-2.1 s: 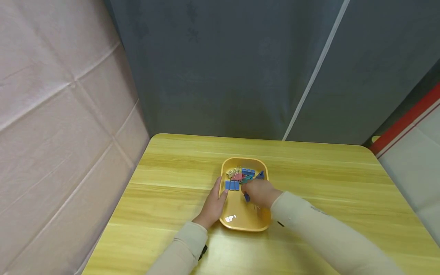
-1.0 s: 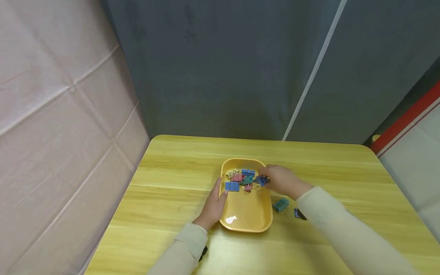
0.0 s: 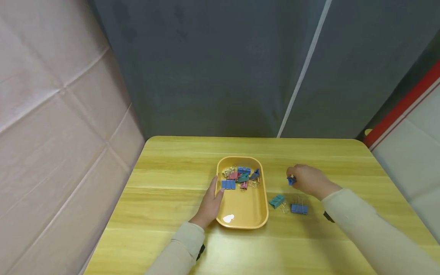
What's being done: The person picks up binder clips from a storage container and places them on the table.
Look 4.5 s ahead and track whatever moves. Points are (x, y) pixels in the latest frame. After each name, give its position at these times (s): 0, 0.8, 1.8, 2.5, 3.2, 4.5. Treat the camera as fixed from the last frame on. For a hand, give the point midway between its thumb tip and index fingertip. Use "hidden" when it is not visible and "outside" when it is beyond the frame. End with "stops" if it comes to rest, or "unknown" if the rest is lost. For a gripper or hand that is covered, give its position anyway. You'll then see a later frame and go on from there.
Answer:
blue binder clip: (291, 180) (309, 189) (308, 200) (306, 201) (306, 201) (312, 205)
right hand: (291, 183) (309, 193) (312, 204) (311, 203) (311, 203) (301, 182)

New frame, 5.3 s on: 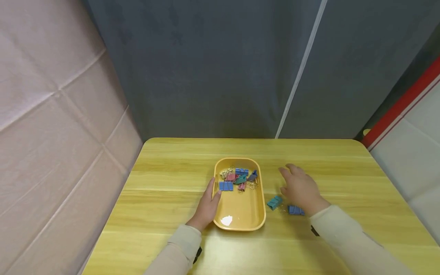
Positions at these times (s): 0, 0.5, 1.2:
right hand: (282, 180) (270, 180) (258, 179)

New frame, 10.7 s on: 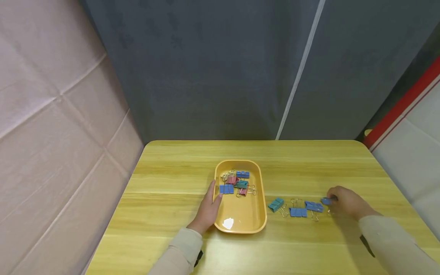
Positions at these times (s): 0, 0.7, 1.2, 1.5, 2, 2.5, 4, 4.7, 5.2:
right hand: (332, 203) (335, 206) (334, 205) (334, 207) (335, 208) (334, 209) (328, 193) (304, 188) (288, 186)

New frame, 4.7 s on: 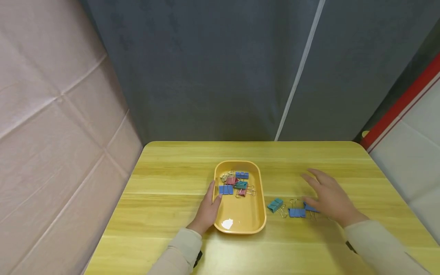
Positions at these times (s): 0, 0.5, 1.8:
right hand: (304, 188) (287, 186) (252, 188)

